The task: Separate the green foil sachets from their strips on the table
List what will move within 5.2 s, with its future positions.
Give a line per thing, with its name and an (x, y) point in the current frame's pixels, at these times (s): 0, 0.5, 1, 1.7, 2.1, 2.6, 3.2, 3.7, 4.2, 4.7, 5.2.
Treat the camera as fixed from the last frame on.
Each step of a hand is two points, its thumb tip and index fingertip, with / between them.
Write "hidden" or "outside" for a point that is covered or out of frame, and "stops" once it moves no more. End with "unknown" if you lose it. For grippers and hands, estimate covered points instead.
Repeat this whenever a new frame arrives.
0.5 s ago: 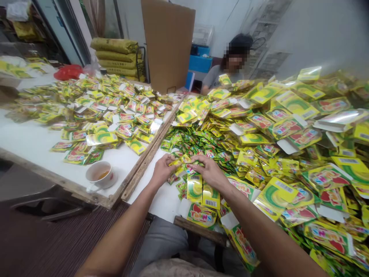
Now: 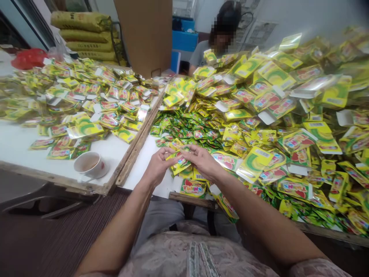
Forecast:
yellow watermelon-print carton: (192, 187) (189, 187) (186, 172) (181, 189) (179, 189) (176, 190) (180, 190) (142, 166) (110, 146) stops
yellow watermelon-print carton: (227, 206) (227, 206) (227, 206) (227, 206) (227, 206) (227, 206) (227, 203) (227, 201) (162, 167) (148, 172) (149, 175)
small bunch of yellow and green sachets: (179, 162) (234, 166) (198, 174) (193, 171) (191, 169) (188, 170) hidden hidden hidden hidden hidden
left hand: (181, 161)/(174, 154) (180, 183)/(171, 183) (182, 168)/(182, 161) (185, 183)/(186, 177) (183, 180)/(184, 174) (180, 178)/(182, 173) (186, 180)/(186, 176) (134, 118)/(111, 108) (169, 165)/(164, 161) (149, 164)/(149, 162) (149, 166)/(149, 165)
right hand: (180, 155)/(179, 153) (232, 165)/(232, 161) (190, 174)/(190, 172) (188, 172)/(188, 169) (188, 167)/(190, 167) (190, 171)/(191, 170) (182, 183)/(183, 182) (228, 216)/(233, 198) (182, 166)/(181, 156) (175, 145)/(174, 143) (175, 145)/(174, 139)

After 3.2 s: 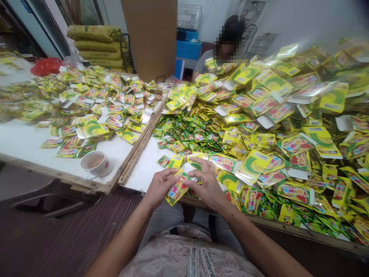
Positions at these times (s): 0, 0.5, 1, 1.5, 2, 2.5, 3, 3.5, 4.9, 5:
yellow watermelon-print carton: (178, 189) (142, 165) (112, 145) stops
yellow watermelon-print carton: (224, 203) (224, 201) (160, 166) (147, 171) (148, 175) (151, 181) (150, 178) (146, 179) (143, 176) (144, 174)
yellow foil sachet: hidden hidden hidden hidden hidden (155, 147) (161, 154) (157, 163) hidden hidden
left hand: (183, 178)/(184, 175) (135, 119)/(115, 110) (167, 164)/(163, 161) (149, 164)/(149, 162) (148, 166)/(149, 165) (146, 166)/(147, 166) (154, 181)/(146, 175) (148, 173)/(148, 169) (145, 169)/(146, 161) (145, 168)/(145, 160)
right hand: (179, 181)/(180, 181) (225, 216)/(229, 198) (180, 166)/(179, 157) (175, 146)/(173, 144) (175, 146)/(173, 141) (154, 148)/(161, 148) (161, 153)/(168, 154) (153, 162)/(160, 164) (149, 160)/(149, 153) (149, 157)/(153, 154)

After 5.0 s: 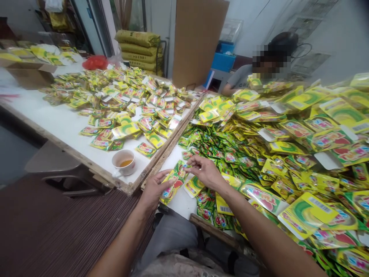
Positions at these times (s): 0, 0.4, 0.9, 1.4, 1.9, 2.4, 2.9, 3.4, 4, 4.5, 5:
yellow watermelon-print carton: (171, 187) (171, 189) (176, 189) (159, 135) hidden hidden hidden hidden hidden hidden hidden
yellow watermelon-print carton: (194, 185) (194, 185) (194, 185) (194, 187) (181, 173) (174, 175) (178, 183) (181, 184) (184, 187) (185, 188) (189, 185)
green foil sachet: hidden hidden hidden hidden hidden (192, 156) (192, 164) (188, 170) (194, 174) (190, 177) (192, 172)
left hand: (175, 182)/(173, 171) (178, 181)/(176, 172) (183, 180)/(181, 174) (169, 133)/(161, 125) (181, 172)/(176, 163) (175, 172)/(172, 166) (180, 178)/(180, 172) (184, 174)/(184, 173) (185, 176)/(186, 179) (187, 181)/(184, 170) (189, 181)/(188, 168)
right hand: (181, 171)/(184, 167) (183, 172)/(183, 170) (182, 176)/(181, 172) (200, 188)/(190, 177) (181, 162)/(179, 164) (192, 155)/(188, 152) (189, 163)/(188, 162) (187, 167)/(187, 164) (195, 167)/(194, 165) (194, 174)/(192, 175) (194, 156)/(195, 155)

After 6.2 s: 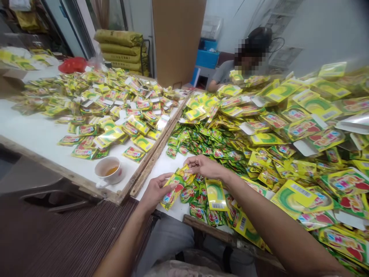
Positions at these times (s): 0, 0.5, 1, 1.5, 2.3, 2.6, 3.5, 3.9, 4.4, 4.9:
yellow watermelon-print carton: (172, 192) (173, 192) (173, 195) (173, 196) (134, 125) hidden hidden hidden hidden hidden
yellow watermelon-print carton: (216, 194) (216, 194) (216, 194) (216, 194) (217, 196) (203, 178) (185, 179) (185, 188) (181, 185) (176, 181)
green foil sachet: hidden hidden hidden hidden hidden hidden (193, 164) (192, 175) (186, 170) (181, 167)
left hand: (177, 185)/(177, 174) (177, 185)/(178, 173) (178, 186)/(179, 174) (179, 186)/(180, 175) (155, 132)/(128, 117) (202, 187)/(190, 166) (184, 178)/(182, 173) (182, 184)/(180, 178) (182, 181)/(178, 168) (178, 177)/(172, 166)
right hand: (185, 173)/(186, 171) (186, 170)/(187, 170) (181, 177)/(186, 175) (179, 188)/(178, 175) (213, 197)/(206, 170) (202, 170)/(200, 159) (191, 159)/(191, 162) (189, 174)/(195, 177) (220, 135)/(216, 130) (229, 131)/(225, 128)

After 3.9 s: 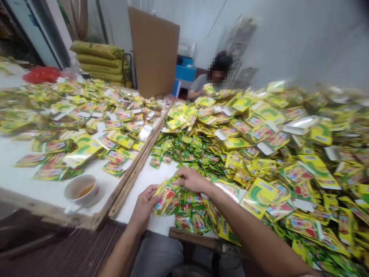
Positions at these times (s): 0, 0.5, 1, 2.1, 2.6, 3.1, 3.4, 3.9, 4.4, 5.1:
yellow watermelon-print carton: (165, 198) (161, 195) (156, 193) (148, 203) (147, 208) (151, 210) (152, 209) (152, 210) (156, 209) hidden
green foil sachet: (175, 183) (169, 179) (164, 177) (155, 187) hidden hidden hidden hidden hidden hidden
yellow foil sachet: hidden hidden hidden (169, 179) (165, 187) (169, 191) (167, 189) (167, 193) hidden hidden
left hand: (165, 193)/(164, 188) (164, 190)/(161, 178) (160, 187)/(156, 176) (151, 194)/(148, 187) (153, 199)/(152, 190) (158, 201)/(157, 193) (161, 203)/(159, 194) (160, 199)/(161, 194) (161, 196)/(162, 192) (148, 154)/(136, 144)
right hand: (172, 182)/(178, 185) (199, 142)/(195, 137) (206, 137)/(203, 134) (169, 187)/(174, 177) (164, 189)/(167, 187) (169, 193)/(170, 191) (165, 194)/(171, 189) (165, 194)/(173, 196) (160, 206)/(166, 198) (194, 163)/(191, 165)

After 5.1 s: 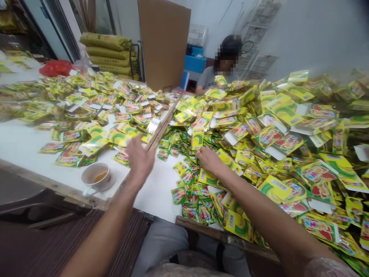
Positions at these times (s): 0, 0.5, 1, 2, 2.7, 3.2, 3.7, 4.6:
yellow watermelon-print carton: (198, 138) (198, 138) (198, 138) (199, 137) (169, 177) (172, 183) (173, 185) (171, 188)
small bunch of yellow and green sachets: hidden (195, 159) (185, 174) hidden (188, 158) (188, 167) (186, 169) hidden
yellow foil sachet: (180, 168) (178, 160) (172, 181) hidden hidden hidden hidden hidden
left hand: (157, 146)/(146, 136) (181, 165)/(176, 160) (176, 181)/(174, 175) (170, 168)/(167, 169) (171, 179)/(169, 171) (172, 181)/(169, 176) stops
right hand: (202, 157)/(199, 160) (193, 156)/(194, 154) (182, 174)/(187, 169) (194, 144)/(199, 139) (179, 159)/(180, 159) (184, 171)/(187, 171) (181, 175)/(187, 174) (179, 175)/(180, 178)

